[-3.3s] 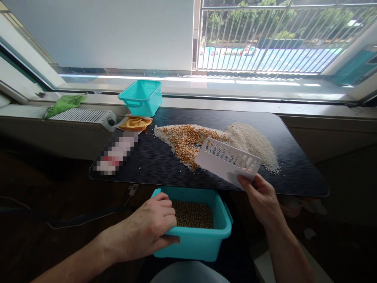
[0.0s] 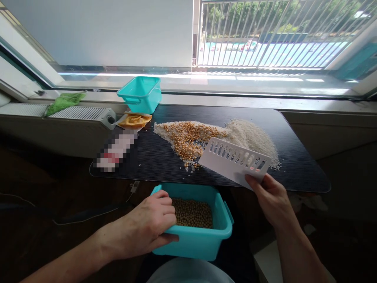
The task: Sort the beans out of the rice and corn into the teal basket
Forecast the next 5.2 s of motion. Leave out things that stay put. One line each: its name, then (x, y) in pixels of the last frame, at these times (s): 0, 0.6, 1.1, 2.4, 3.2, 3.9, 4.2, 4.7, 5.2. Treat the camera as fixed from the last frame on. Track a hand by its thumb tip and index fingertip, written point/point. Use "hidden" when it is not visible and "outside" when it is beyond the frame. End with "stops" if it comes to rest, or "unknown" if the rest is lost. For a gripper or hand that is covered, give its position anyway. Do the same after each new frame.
teal basket with beans: (192, 222) (194, 221) (193, 221) (192, 221) (187, 217) (184, 217) (183, 213) stops
white slotted plastic divider: (234, 163) (232, 167) (231, 167) (231, 171) (228, 173) (217, 162) (218, 161) (211, 162) (219, 166)
left hand: (176, 234)/(166, 233) (178, 232)/(167, 231) (179, 231)/(167, 230) (177, 232)/(166, 230) (179, 223)/(166, 223) (173, 225)/(163, 221) (172, 222)/(164, 218) (171, 220)/(163, 216) (169, 221)/(160, 218)
right hand: (246, 174)/(243, 168) (245, 178)/(241, 171) (244, 179)/(239, 171) (245, 184)/(240, 175) (242, 189)/(236, 175) (233, 174)/(225, 165) (231, 172)/(224, 165) (226, 172)/(219, 167) (233, 177)/(225, 170)

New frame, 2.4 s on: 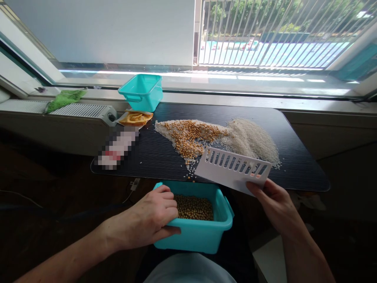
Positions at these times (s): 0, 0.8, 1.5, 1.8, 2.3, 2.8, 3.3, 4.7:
teal basket with beans: (193, 218) (189, 215) (186, 214) (184, 211) (184, 210) (182, 210) (179, 211) (189, 212)
white slotted plastic divider: (233, 170) (229, 172) (219, 160) (219, 159) (213, 160) (221, 164) (204, 166) (236, 150)
left hand: (178, 229)/(168, 227) (180, 221)/(168, 220) (174, 222)/(164, 218) (173, 219)/(165, 215) (172, 217)/(165, 213) (170, 218)/(162, 215) (168, 220)/(159, 217) (178, 214)/(170, 217)
right hand: (247, 182)/(241, 174) (243, 187)/(237, 174) (234, 172)/(226, 164) (233, 170)/(226, 163) (228, 170)/(220, 165) (234, 175)/(227, 169) (221, 178)/(212, 171) (244, 162)/(241, 157)

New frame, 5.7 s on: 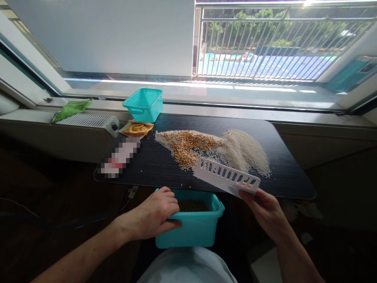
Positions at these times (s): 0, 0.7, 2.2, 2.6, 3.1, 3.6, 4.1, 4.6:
teal basket with beans: (188, 219) (188, 219) (189, 220) (189, 220) (190, 219) (190, 220) (188, 219) (180, 217)
white slotted plastic divider: (226, 177) (215, 179) (227, 173) (225, 171) (228, 178) (225, 177) (225, 180) (228, 185)
left hand: (178, 223)/(171, 221) (177, 224)/(170, 221) (178, 223)/(171, 223) (179, 224)/(171, 223) (179, 225)/(170, 223) (178, 225)/(170, 224) (175, 225)/(167, 225) (170, 224)/(161, 226)
right hand: (240, 190)/(233, 181) (230, 191)/(222, 185) (241, 184)/(236, 179) (239, 183)/(234, 178) (243, 188)/(237, 183) (240, 186)/(236, 181) (240, 189)/(235, 184) (245, 196)/(239, 189)

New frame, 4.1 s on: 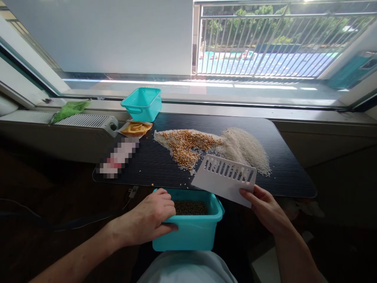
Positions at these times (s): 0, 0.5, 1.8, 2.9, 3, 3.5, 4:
teal basket with beans: (187, 219) (179, 217) (177, 218) (184, 221) stops
white slotted plastic divider: (224, 179) (227, 184) (201, 184) (239, 159) (237, 159) (228, 159) (227, 166)
left hand: (174, 226)/(166, 225) (169, 224)/(160, 226) (166, 225)/(159, 227) (173, 224)/(166, 227) stops
right hand: (239, 189)/(234, 183) (245, 195)/(239, 188) (215, 198)/(208, 189) (245, 172)/(241, 169) (243, 171)/(240, 168) (237, 172)/(234, 166) (237, 178)/(234, 171)

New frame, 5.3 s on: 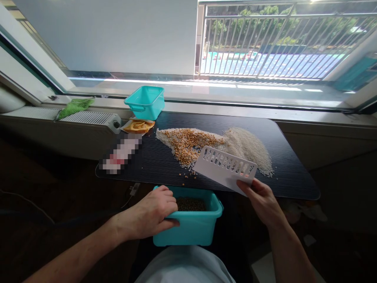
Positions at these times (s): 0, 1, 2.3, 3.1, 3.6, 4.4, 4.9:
teal basket with beans: (187, 216) (170, 214) (180, 215) (179, 215) (177, 214) (172, 213) (171, 213)
white slotted plastic divider: (224, 169) (196, 177) (212, 163) (216, 170) (220, 178) (213, 177) (209, 178)
left hand: (176, 221)/(168, 221) (159, 223)/(154, 222) (170, 220)/(161, 220) (169, 222)/(160, 221) (166, 224)/(158, 221) (162, 223)/(154, 222) (161, 224)/(154, 223)
right hand: (237, 181)/(232, 174) (212, 187)/(206, 182) (222, 175)/(219, 169) (227, 183)/(222, 176) (233, 190)/(227, 182) (225, 190)/(221, 182) (221, 190)/(216, 182)

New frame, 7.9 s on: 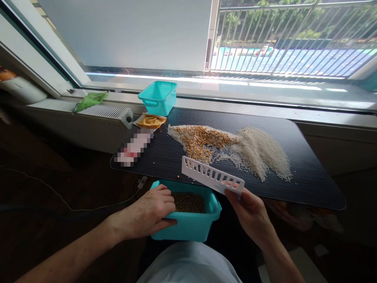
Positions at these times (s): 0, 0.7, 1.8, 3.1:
teal basket with beans: (185, 211) (184, 210) (182, 208) (137, 199)
white slotted plastic divider: (212, 176) (240, 181) (222, 170) (159, 162)
left hand: (174, 219)/(166, 219) (173, 218)/(165, 219) (172, 214)/(165, 216) (130, 209)/(123, 214)
right hand: (225, 190)/(217, 182) (247, 199)/(244, 190) (231, 186)/(227, 178) (170, 169)/(165, 168)

